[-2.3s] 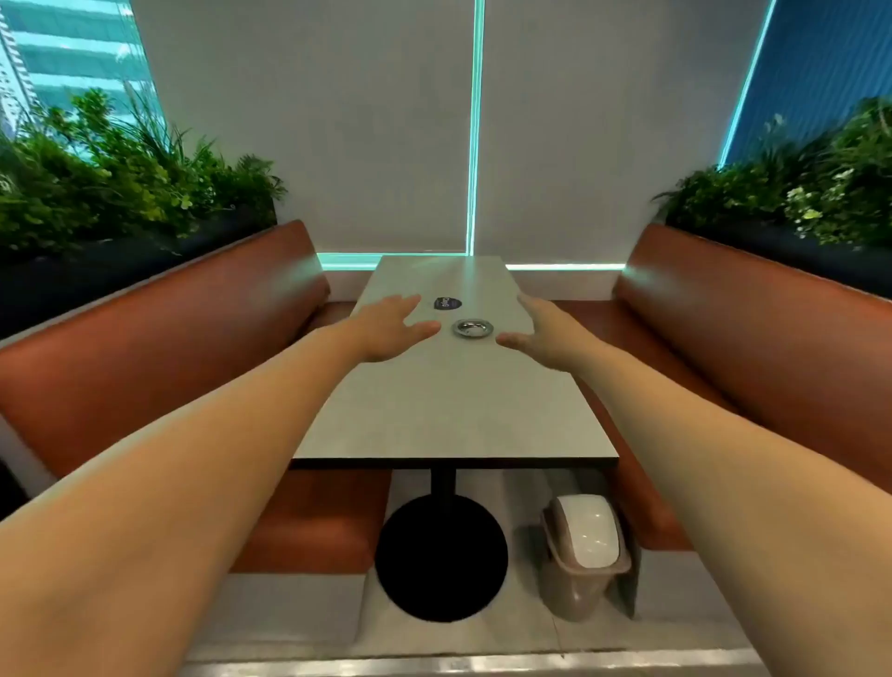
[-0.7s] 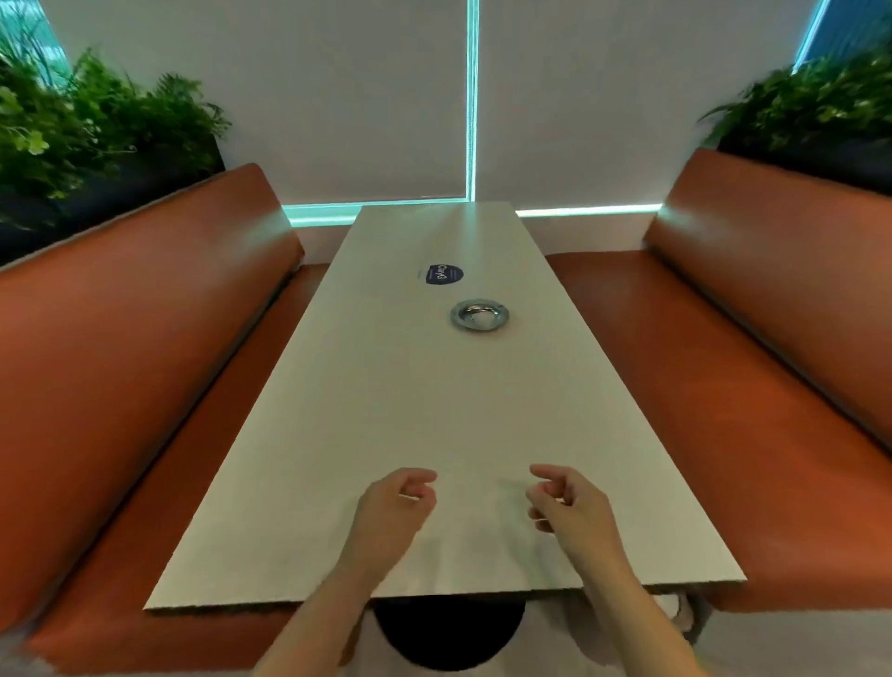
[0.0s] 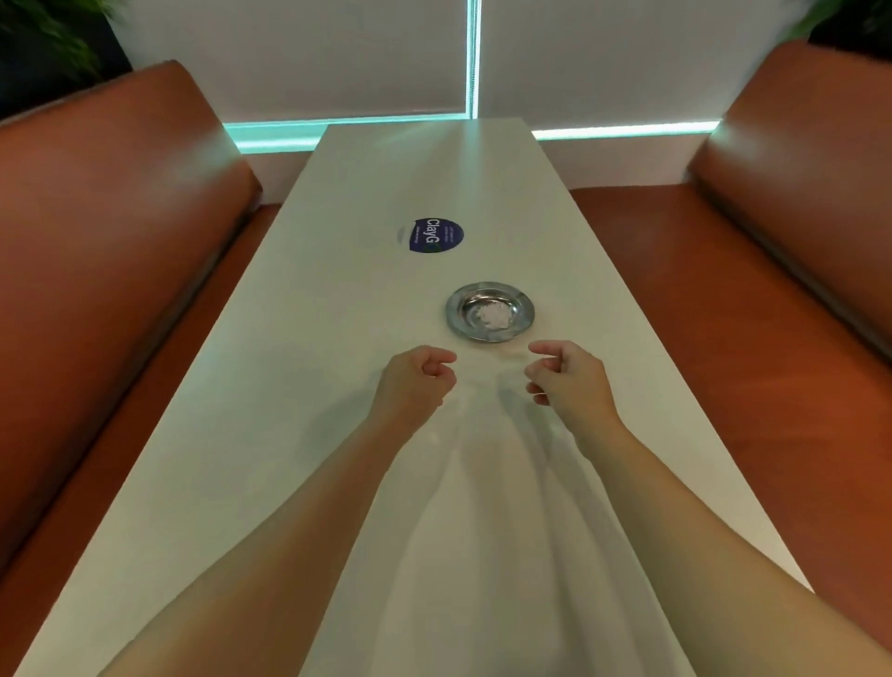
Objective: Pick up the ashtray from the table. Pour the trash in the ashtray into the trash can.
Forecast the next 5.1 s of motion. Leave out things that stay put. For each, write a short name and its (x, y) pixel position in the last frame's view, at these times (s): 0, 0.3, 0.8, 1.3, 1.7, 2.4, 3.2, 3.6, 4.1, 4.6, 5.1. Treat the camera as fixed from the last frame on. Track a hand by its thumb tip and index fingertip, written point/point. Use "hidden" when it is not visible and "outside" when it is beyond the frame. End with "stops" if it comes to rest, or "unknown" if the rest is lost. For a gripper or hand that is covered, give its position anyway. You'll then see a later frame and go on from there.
round metal ashtray: (489, 311) (489, 311) (488, 311) (490, 310) (522, 322) outside outside outside outside outside (688, 663)
white trash can swing lid: (706, 671) (706, 671) (706, 671) (706, 671) (706, 671) (706, 671) (706, 671) (706, 671) (706, 671) (696, 613) (706, 607)
clump of white trash scraps: (492, 315) (492, 315) (493, 314) (495, 312) (531, 326) outside outside outside outside outside (687, 659)
left hand: (445, 369)/(454, 354) (457, 331)/(455, 317) (450, 317)/(441, 310) (453, 323)/(440, 310) (473, 339)/(454, 317) outside outside outside outside/(716, 654) (676, 638)/(646, 576) (674, 623)/(655, 562)
right hand: (533, 366)/(527, 345) (527, 332)/(522, 315) (525, 325)/(524, 306) (521, 333)/(516, 317) (558, 344)/(568, 323) outside unknown

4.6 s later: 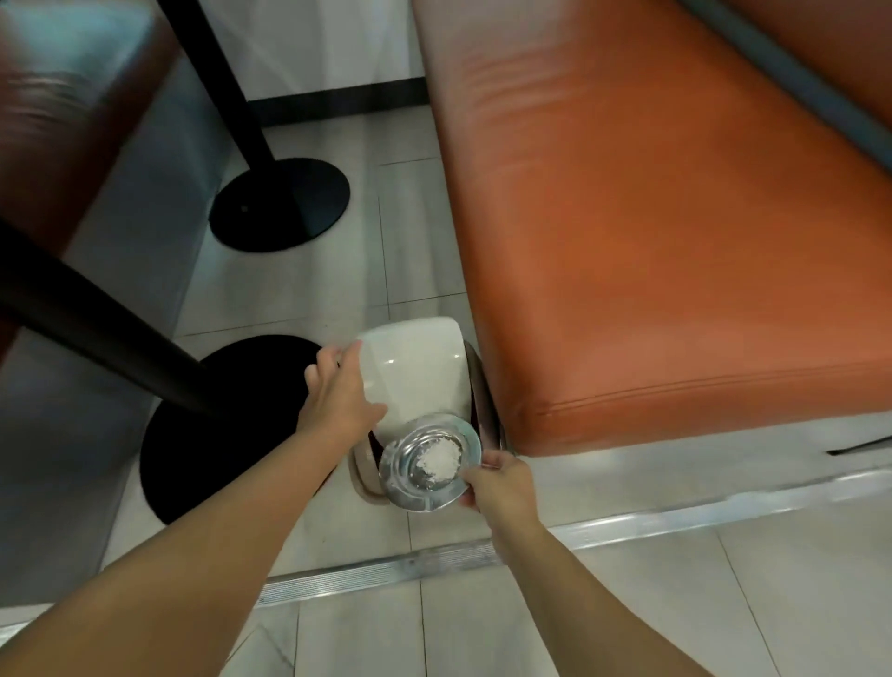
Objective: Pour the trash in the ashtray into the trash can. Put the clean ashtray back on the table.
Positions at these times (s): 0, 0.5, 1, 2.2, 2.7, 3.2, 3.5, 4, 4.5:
round metal ashtray: (429, 462) (427, 442) (426, 428) (424, 410) (464, 290) hidden hidden hidden hidden
white trash can swing lid: (414, 374) (416, 359) (412, 362) (404, 433) (404, 433) (404, 433) (404, 433) hidden hidden
clump of white trash scraps: (439, 459) (426, 438) hidden hidden hidden hidden hidden hidden hidden
left hand: (383, 405)/(357, 340) (388, 390)/(367, 320) (382, 396)/(367, 325) (350, 419)/(363, 402) (323, 310)/(359, 300) unknown
right hand: (464, 472)/(463, 455) (448, 444)/(448, 432) (434, 466)/(421, 452) (468, 420)/(471, 412) (557, 293)/(554, 281) unknown

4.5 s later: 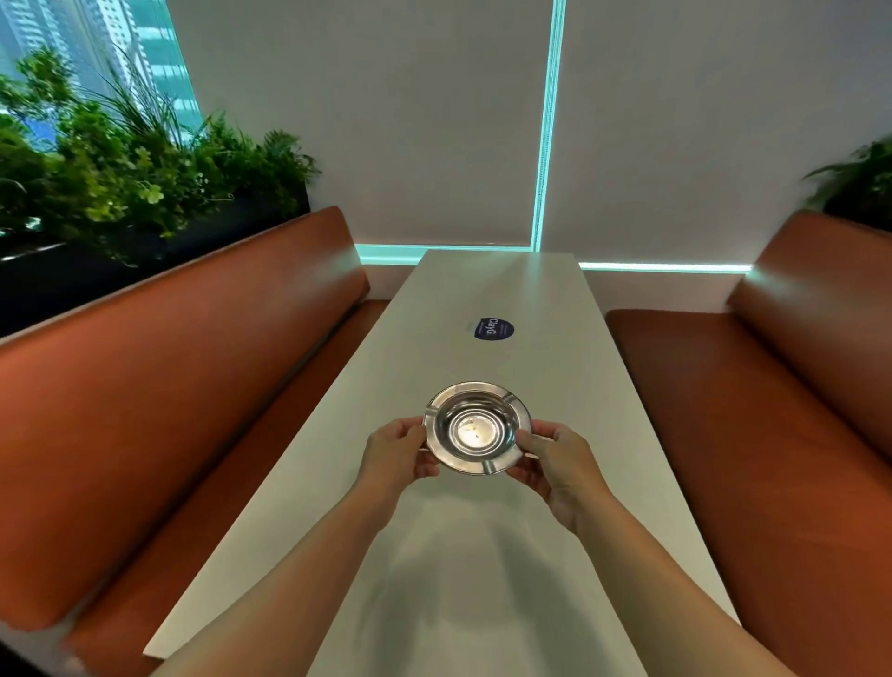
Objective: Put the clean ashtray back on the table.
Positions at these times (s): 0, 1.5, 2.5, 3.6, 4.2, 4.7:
round metal ashtray: (477, 427) (482, 332) (491, 328) stops
left hand: (425, 425)/(439, 424) (454, 332)/(462, 327) (465, 328)/(474, 327) (450, 330)/(452, 332) (467, 329)/(472, 327) (468, 331)/(470, 327)
right hand: (510, 433)/(512, 426) (505, 337)/(502, 334) (513, 335)/(507, 332) (507, 335)/(509, 329) (507, 336)/(508, 325) (508, 334)/(516, 329)

